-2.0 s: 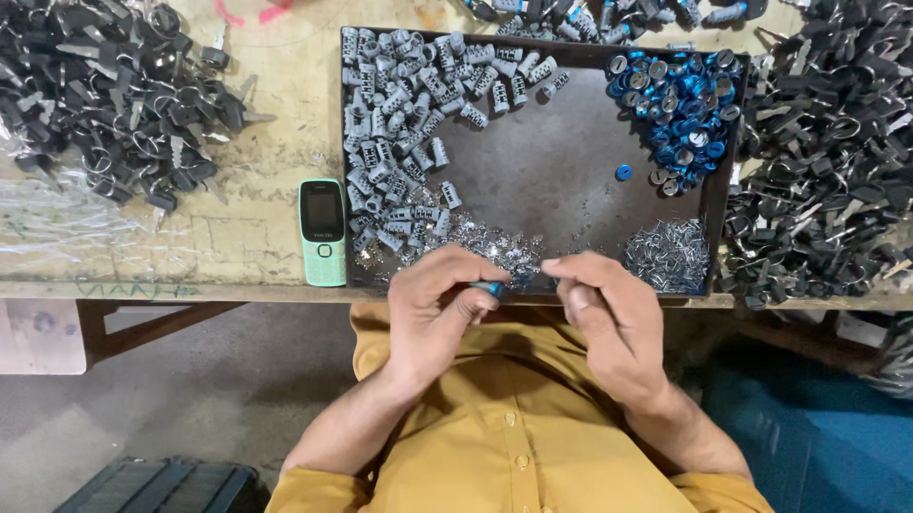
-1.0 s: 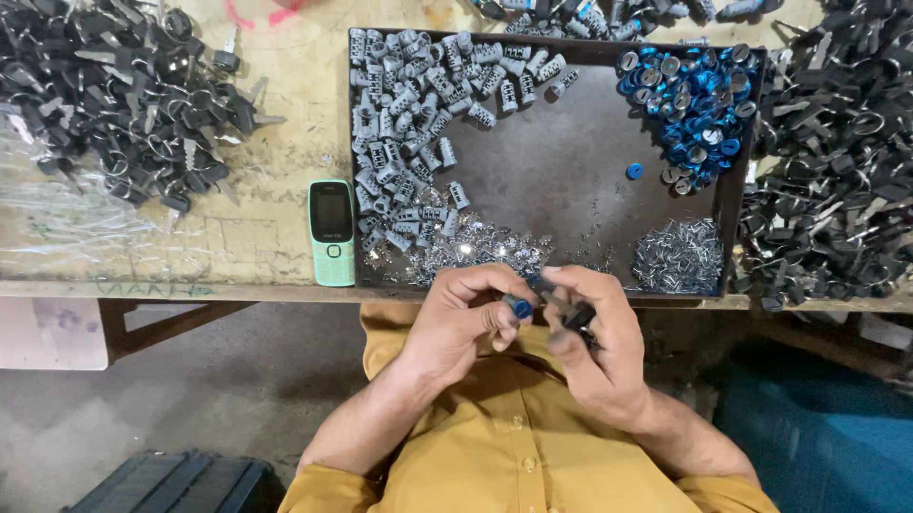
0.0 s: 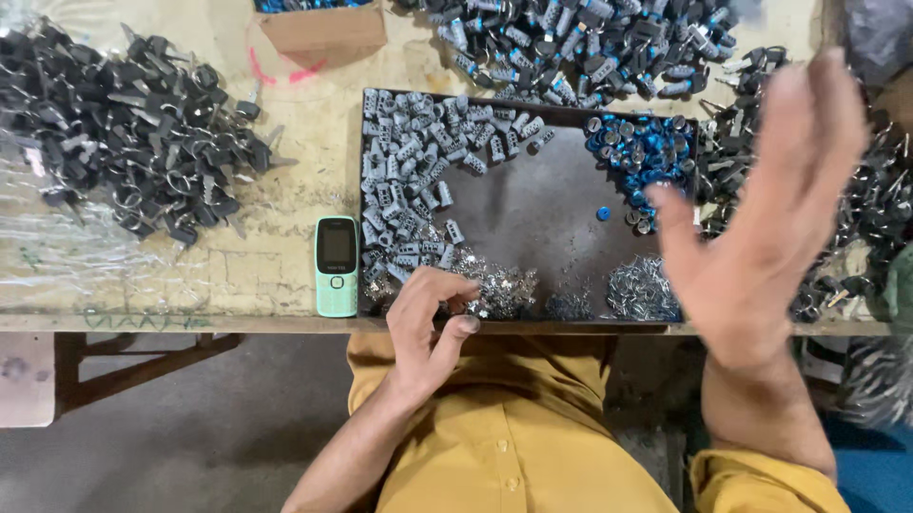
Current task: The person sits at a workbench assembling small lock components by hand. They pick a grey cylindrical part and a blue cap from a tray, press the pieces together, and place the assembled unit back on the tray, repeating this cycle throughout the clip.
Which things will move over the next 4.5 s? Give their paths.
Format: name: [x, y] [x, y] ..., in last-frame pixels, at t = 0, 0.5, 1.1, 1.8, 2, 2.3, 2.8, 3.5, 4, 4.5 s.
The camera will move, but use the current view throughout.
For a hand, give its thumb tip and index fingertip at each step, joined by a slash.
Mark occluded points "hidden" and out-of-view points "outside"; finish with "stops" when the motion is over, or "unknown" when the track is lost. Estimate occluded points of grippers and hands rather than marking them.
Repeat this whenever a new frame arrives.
left hand: [481, 314]/[470, 286] [445, 291]/[444, 278] [422, 330]/[415, 320] [439, 354]/[431, 355] [435, 351]/[428, 354] [433, 349]/[427, 350] [463, 327]/[459, 329] [470, 323]/[468, 329] stops
right hand: [647, 202]/[720, 120] [471, 289]/[463, 277] [462, 311]/[463, 301] [494, 317]/[503, 291] [538, 265]/[534, 254] [529, 248]/[530, 241] [479, 331]/[482, 323] [493, 327]/[494, 317] stops

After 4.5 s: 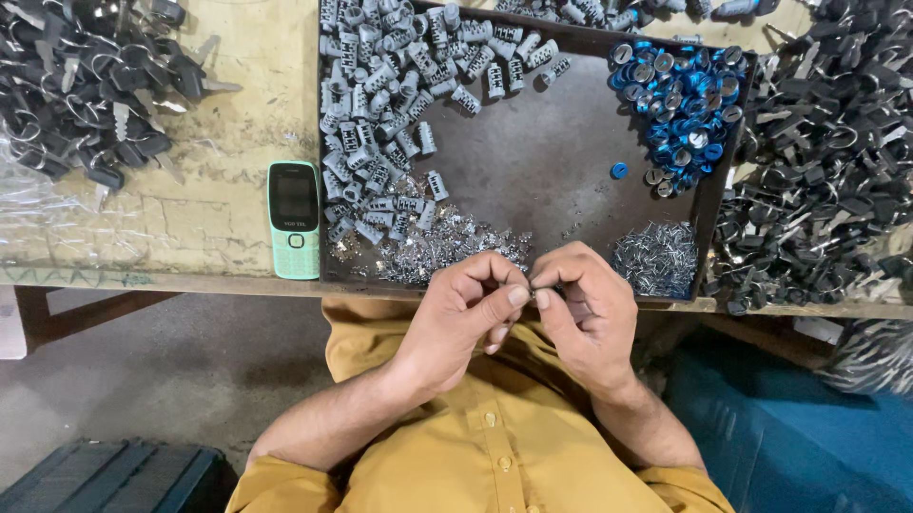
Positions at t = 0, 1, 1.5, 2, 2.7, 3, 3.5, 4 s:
left hand: [519, 291]/[517, 298] [522, 298]/[516, 301] [525, 301]/[517, 302] [541, 296]/[534, 303] [531, 304]/[524, 307] [534, 304]/[525, 307] [538, 306]/[530, 308] [517, 291]/[508, 297]
right hand: [540, 291]/[541, 282] [663, 274]/[669, 264] [672, 267]/[685, 256] [549, 314]/[564, 305] [535, 318]/[552, 310] [537, 312]/[553, 307] [542, 311]/[561, 304] [560, 251]/[579, 234]

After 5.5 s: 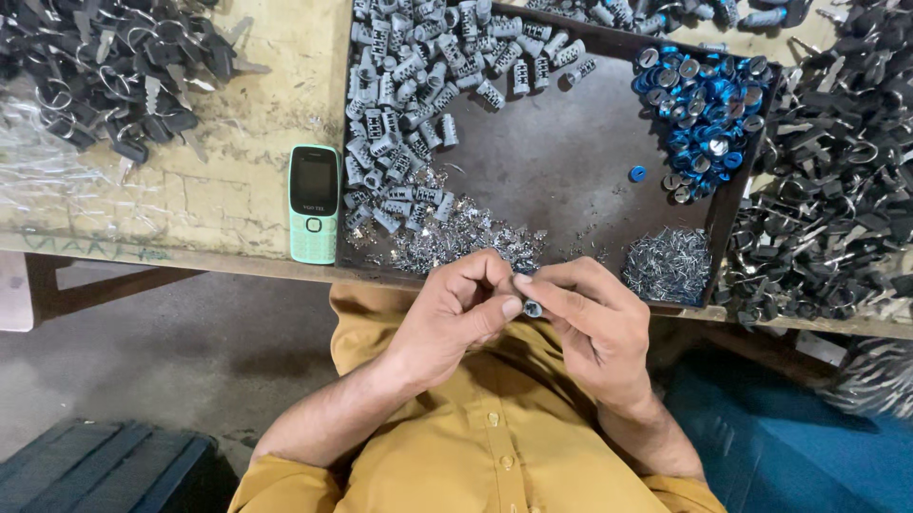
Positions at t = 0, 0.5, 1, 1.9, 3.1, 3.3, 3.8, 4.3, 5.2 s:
grey slotted lock cylinder: [532, 308] [517, 308] [529, 298] [527, 304] [532, 294] [533, 292] [516, 295] [505, 297] [514, 273]
round blue cap: [638, 172] [638, 172] [638, 172] [638, 172] [665, 213] [552, 288] [525, 298] [517, 301] [526, 277]
left hand: [515, 303]/[499, 302] [514, 309]/[489, 308] [511, 295]/[505, 300] [514, 302]/[499, 304] [506, 283]/[505, 277] [533, 308]/[530, 300] [528, 299]/[522, 277] [511, 313]/[514, 291] [527, 280]/[522, 262]
right hand: [548, 301]/[525, 276] [544, 309]/[521, 286] [544, 295]/[531, 271] [533, 305]/[530, 280] [677, 211]/[674, 201] [563, 300]/[567, 273] [539, 327]/[535, 292] [595, 301]/[618, 259] [735, 217]/[750, 193]

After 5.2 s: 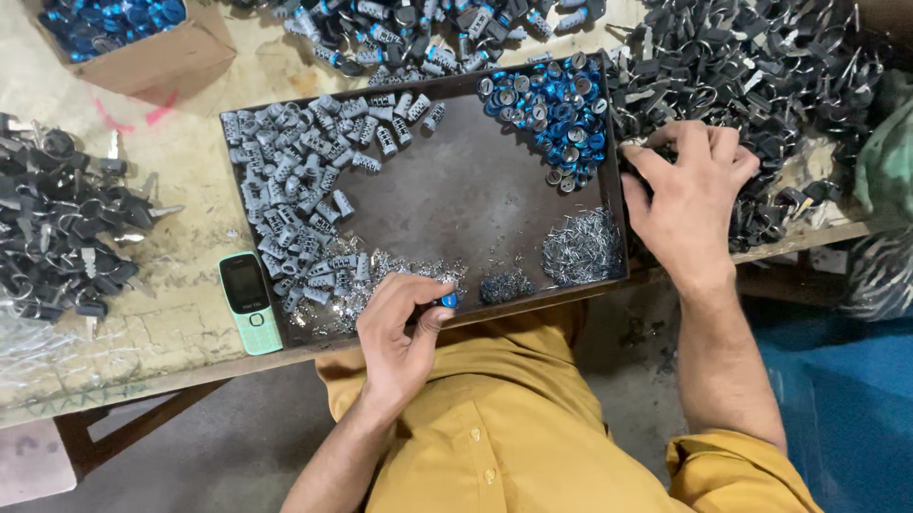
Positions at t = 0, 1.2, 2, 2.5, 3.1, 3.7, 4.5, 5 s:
grey slotted lock cylinder: [439, 301] [437, 313] [425, 208] [405, 191] stops
round blue cap: [449, 301] [445, 311] [436, 205] [411, 181] stops
pair of black-headed keys on a ring: hidden [471, 308] [456, 199] [432, 160] stops
left hand: [452, 303]/[444, 288] [444, 311]/[444, 293] [394, 304]/[381, 292] [397, 309]/[385, 300] [449, 344]/[447, 344] [458, 336]/[453, 340] [447, 324]/[440, 330] [462, 321]/[463, 324]
right hand: [633, 184]/[633, 159] [486, 315]/[467, 304] [454, 206]/[441, 190] [470, 248]/[435, 242] [451, 335]/[453, 327] [483, 300]/[487, 278] [493, 260]/[492, 252] [487, 321]/[485, 316]

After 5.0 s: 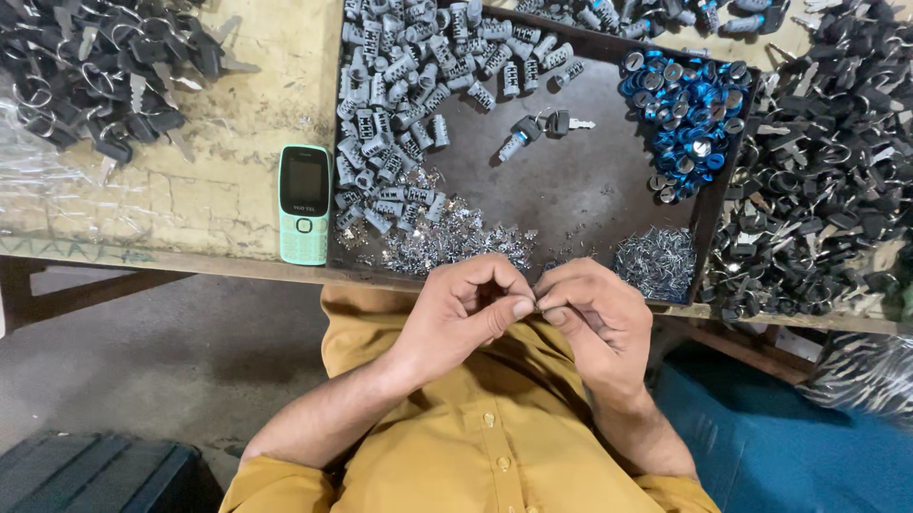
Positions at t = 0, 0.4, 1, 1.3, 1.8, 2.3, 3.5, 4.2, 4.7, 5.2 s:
grey slotted lock cylinder: hidden hidden hidden hidden hidden hidden hidden [491, 175] [522, 290] [514, 309]
left hand: [525, 303]/[521, 306] [533, 312]/[524, 307] [532, 305]/[523, 308] [526, 310]/[521, 309] [522, 313]/[515, 312] [543, 301]/[540, 308] [533, 297]/[527, 300] [469, 282]/[460, 285] [500, 293]/[492, 299] [506, 314]/[482, 310]
right hand: [545, 311]/[547, 305] [547, 314]/[551, 309] [556, 300]/[561, 286] [662, 282]/[671, 261] [686, 263]/[693, 274] [563, 314]/[577, 312] [550, 301]/[568, 287] [501, 195]/[508, 187] [526, 294]/[527, 273] [533, 304]/[524, 290]

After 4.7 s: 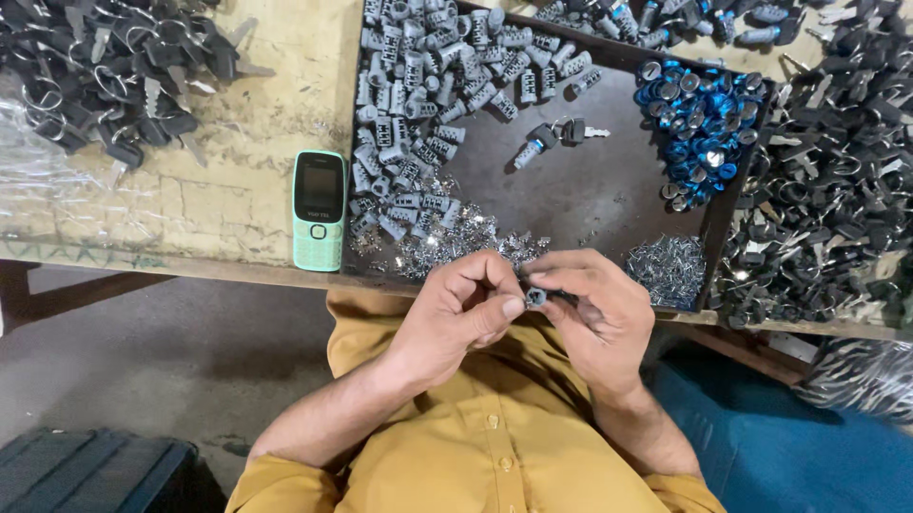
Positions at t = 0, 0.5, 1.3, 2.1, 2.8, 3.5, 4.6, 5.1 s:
grey slotted lock cylinder: [526, 154] [526, 154] [526, 154] [526, 154] [526, 154] [526, 154] [541, 338] hidden
round blue cap: [536, 145] [536, 145] [536, 145] [536, 145] [536, 145] [536, 145] [546, 339] hidden
pair of black-headed keys on a ring: [565, 133] [565, 133] [565, 133] [565, 133] [565, 133] [565, 133] [539, 308] hidden
grey slotted lock cylinder: [535, 298] [527, 316] [539, 300] [535, 298] [531, 295] [484, 282] hidden [471, 281]
round blue cap: hidden hidden hidden [643, 95] [541, 294] [497, 284] hidden [487, 282]
left hand: [515, 302]/[505, 306] [518, 321]/[494, 317] [528, 327]/[539, 313] [503, 283]/[506, 271] [534, 313]/[527, 302] [498, 292]/[495, 276] [508, 318]/[528, 295] [493, 294]/[487, 266]
right hand: [538, 301]/[541, 281] [546, 312]/[539, 299] [531, 305]/[556, 293] [650, 92]/[656, 87] [547, 307]/[548, 284] [570, 205]/[599, 142] [541, 305]/[546, 259] [561, 292]/[538, 261]

